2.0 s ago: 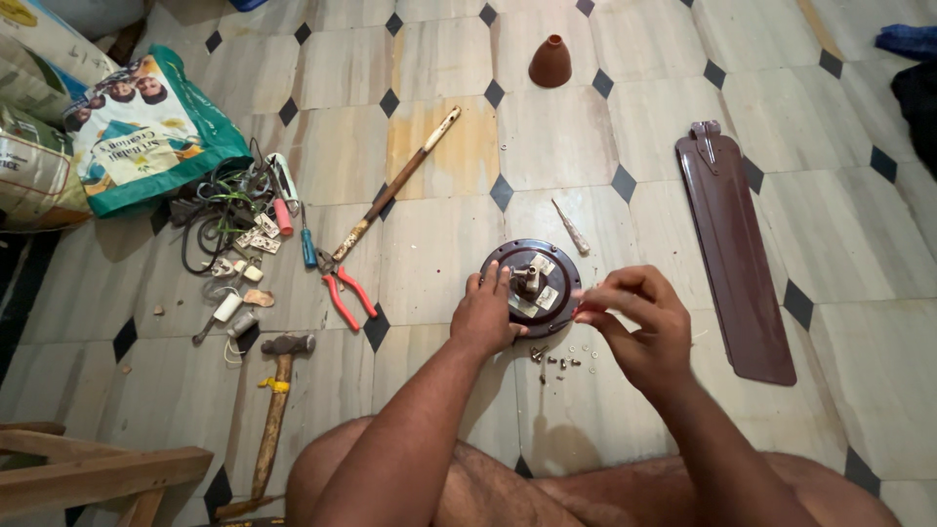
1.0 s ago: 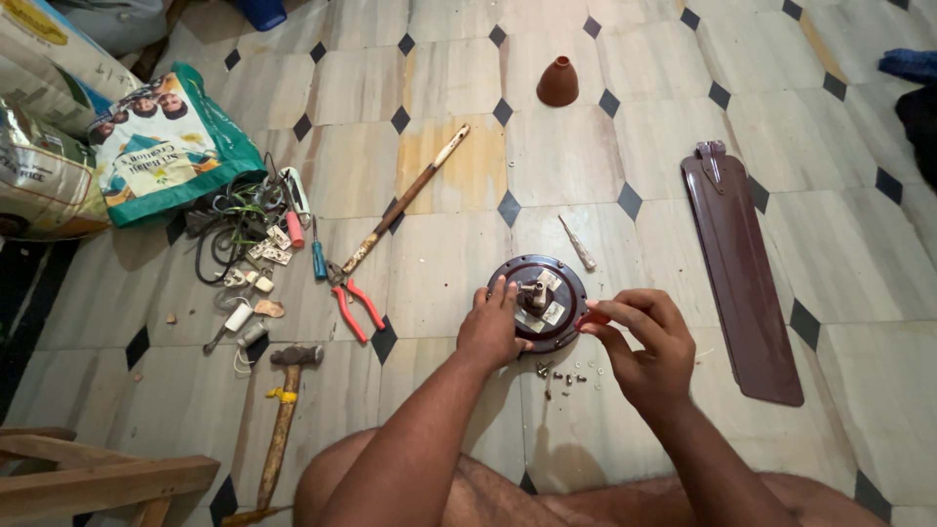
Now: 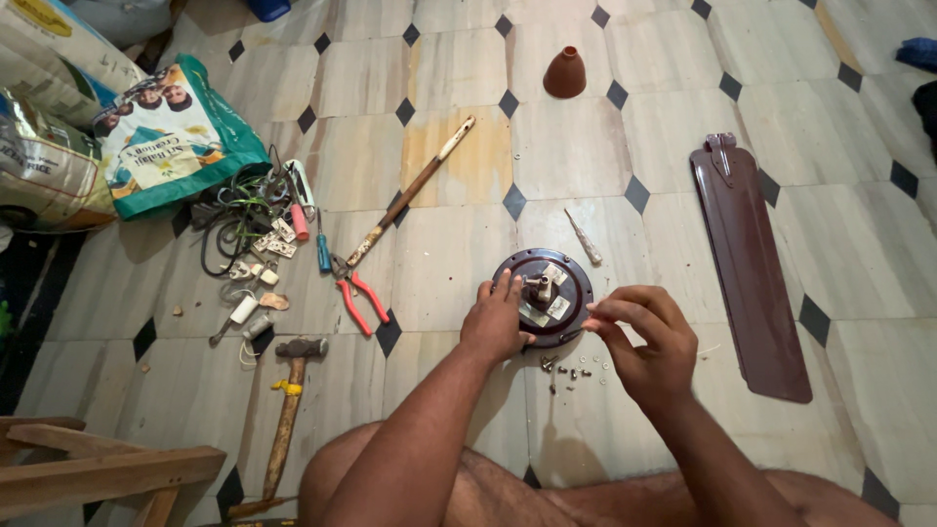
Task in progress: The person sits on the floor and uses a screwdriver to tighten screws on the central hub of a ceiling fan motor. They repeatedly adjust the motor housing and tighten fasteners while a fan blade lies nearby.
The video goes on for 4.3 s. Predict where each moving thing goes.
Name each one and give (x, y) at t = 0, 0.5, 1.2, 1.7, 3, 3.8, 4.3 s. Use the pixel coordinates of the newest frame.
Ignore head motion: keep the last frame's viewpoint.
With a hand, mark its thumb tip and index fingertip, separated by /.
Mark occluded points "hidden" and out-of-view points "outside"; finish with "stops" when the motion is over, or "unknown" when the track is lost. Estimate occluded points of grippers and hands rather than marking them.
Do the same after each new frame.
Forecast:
right hand: (583, 320)/(596, 303) (584, 329)/(580, 313) (595, 319)/(601, 299) (592, 323)/(594, 312) (595, 322)/(597, 304) stops

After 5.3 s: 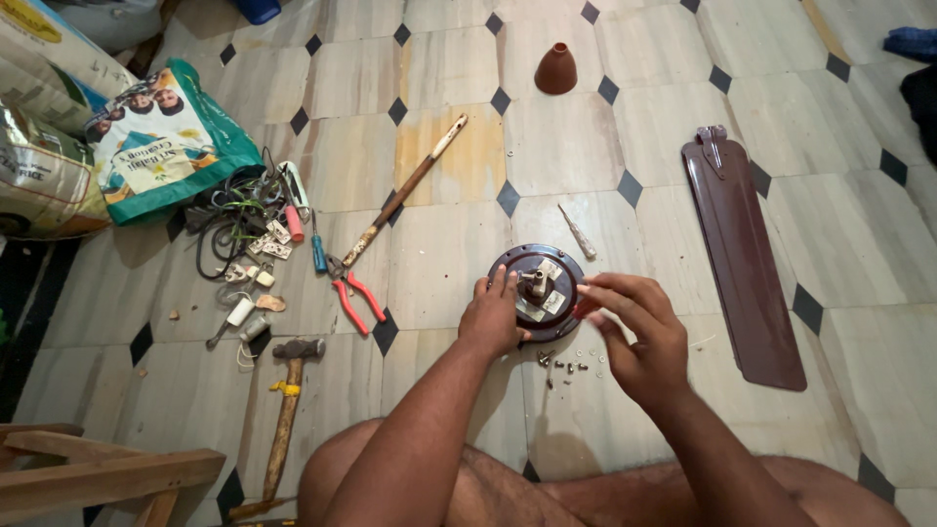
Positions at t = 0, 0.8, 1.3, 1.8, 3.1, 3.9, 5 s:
red-handled screwdriver: (581, 312) (581, 314) (582, 315) (586, 315) (611, 363) (594, 385) (594, 385)
left hand: (528, 340)/(511, 270) (527, 341)/(510, 270) (527, 341)/(510, 270) (527, 341)/(510, 271) (526, 356)/(518, 328) (535, 390)/(519, 367) (538, 372)/(519, 353)
right hand: (588, 317)/(585, 294) (586, 320)/(586, 299) (577, 318)/(585, 298) (591, 312)/(584, 288) (651, 327)/(647, 336) (563, 338)/(580, 334) (563, 348)/(558, 328)

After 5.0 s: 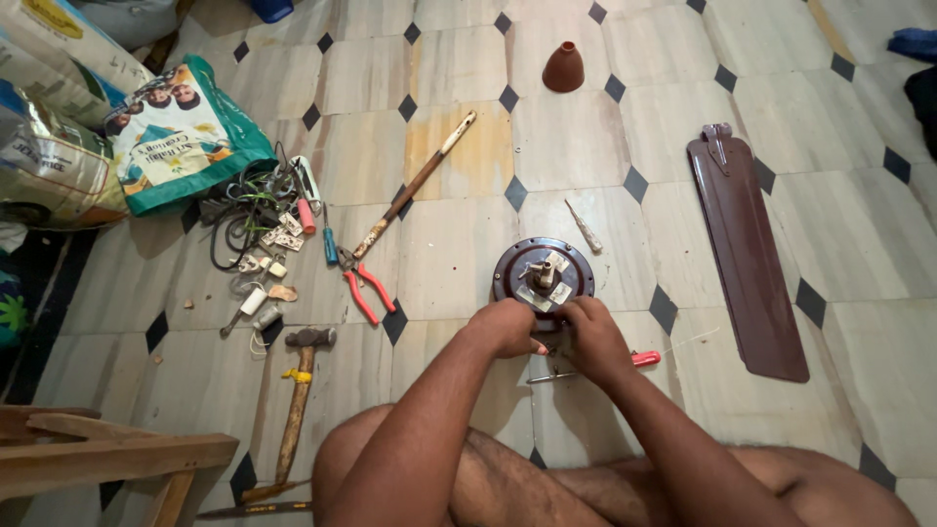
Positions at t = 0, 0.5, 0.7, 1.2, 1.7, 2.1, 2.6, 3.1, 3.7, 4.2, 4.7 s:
round maroon ceiling fan motor: (543, 283) (543, 283) (545, 282) (547, 286) (554, 296) (554, 296) (554, 296) (554, 296) (553, 303) (553, 293) (551, 290)
red-handled screwdriver: (593, 370) (593, 370) (593, 370) (593, 370) (593, 370) (593, 370) (593, 370) (593, 370) (608, 384) (611, 375) (673, 311)
small dark metal screw: hidden hidden hidden (593, 324) (625, 362) (621, 377) (576, 370) (532, 380) stops
left hand: (543, 357)/(524, 340) (543, 358)/(526, 339) (541, 355)/(525, 338) (543, 352)/(538, 333) (541, 381)/(537, 360) (556, 391)/(553, 373) (536, 379)/(528, 364) (528, 364)/(513, 353) (551, 359)/(552, 337) (531, 365)/(557, 327) (530, 332)/(516, 313)
right hand: (568, 335)/(564, 314) (576, 329)/(567, 314) (576, 319)/(570, 309) (596, 316)/(591, 321) (624, 344)/(619, 348) (624, 370)/(614, 362) (586, 358)/(583, 351) (539, 368)/(547, 365) (618, 383)/(633, 378) (642, 370)/(632, 361) (708, 320)/(709, 308)

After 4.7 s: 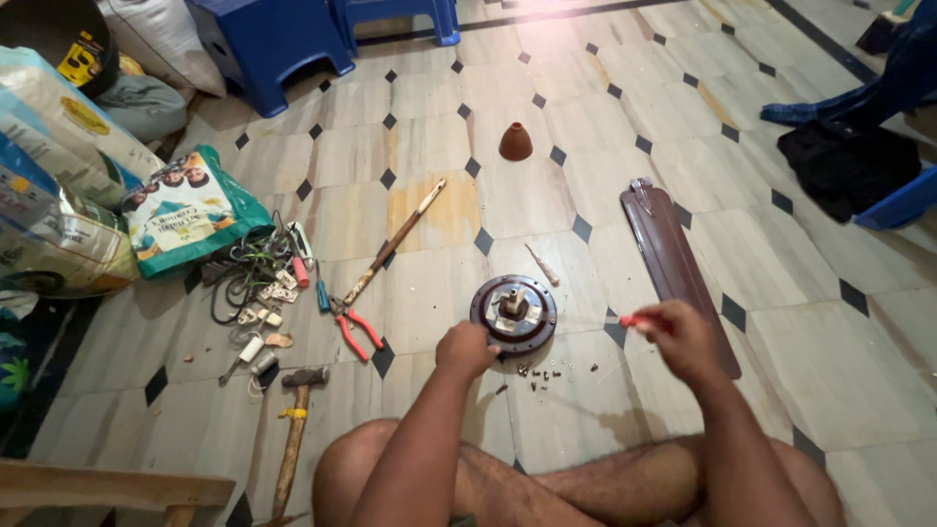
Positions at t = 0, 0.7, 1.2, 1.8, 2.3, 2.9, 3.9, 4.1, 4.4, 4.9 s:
red-handled screwdriver: (612, 324) (573, 321) (558, 319) (538, 312) (539, 307) stops
left hand: (499, 353)/(486, 340) (509, 363)/(483, 309) stops
right hand: (641, 329)/(641, 320) (570, 322)/(578, 310) (553, 323)/(568, 310) (539, 318)/(542, 294) (538, 309)/(540, 290) (541, 313)/(532, 290) (534, 307)/(530, 290) (528, 315)/(533, 293) (537, 311)/(535, 288) (535, 314)/(529, 294)

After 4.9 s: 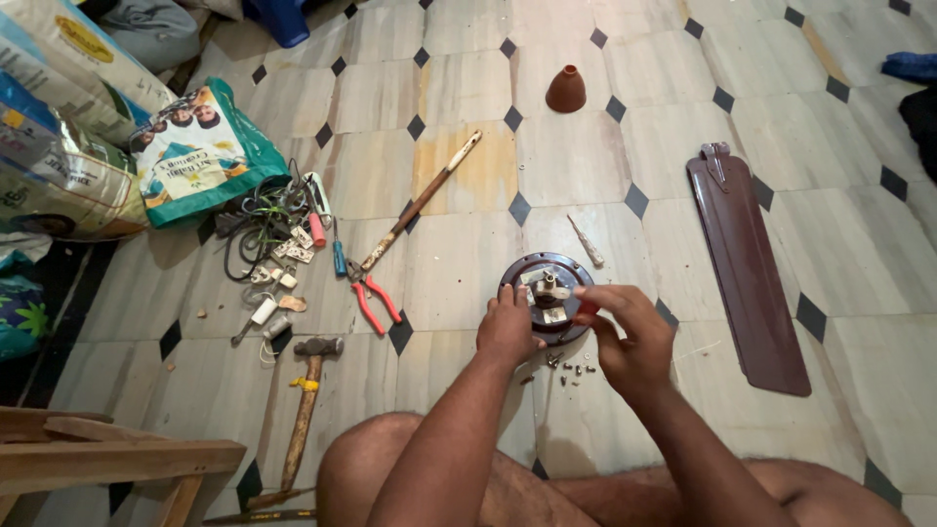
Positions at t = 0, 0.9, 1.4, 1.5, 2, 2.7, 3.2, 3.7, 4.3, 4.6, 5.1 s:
right hand: (584, 312)/(580, 291) (582, 314)/(583, 294) (572, 320)/(573, 298) (585, 312)/(578, 289) (574, 322)/(574, 297) (589, 316)/(580, 298) (573, 321)/(570, 303) (586, 315)/(590, 290) (594, 313)/(598, 282) (575, 320)/(583, 297) (570, 325)/(572, 299)

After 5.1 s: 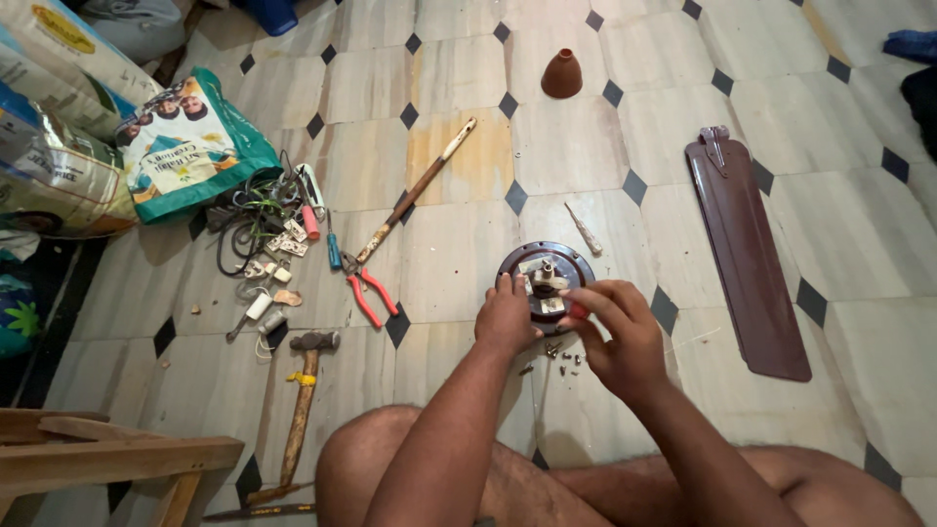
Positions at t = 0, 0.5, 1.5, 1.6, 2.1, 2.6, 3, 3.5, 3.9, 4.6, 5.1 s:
red-handled screwdriver: (575, 312) (578, 311) (582, 316) (582, 313) (587, 306) (583, 308) (586, 309) (632, 317) (611, 363) (610, 390) (610, 390)
left hand: (539, 336)/(518, 275) (539, 337)/(518, 276) (537, 337)/(519, 273) (538, 337)/(519, 273) (538, 337)/(519, 274) (539, 336)/(519, 275) (539, 335)/(518, 274) (534, 330)/(526, 299) (534, 370)/(521, 351) (545, 371)/(531, 355) (543, 361)/(527, 355)
right hand: (569, 316)/(570, 290) (586, 307)/(572, 289) (579, 313)/(577, 291) (588, 312)/(573, 290) (595, 310)/(584, 283) (584, 317)/(577, 292) (578, 318)/(582, 285) (677, 301)/(679, 288) (651, 340)/(649, 341) (569, 333)/(583, 331) (554, 338)/(554, 324)

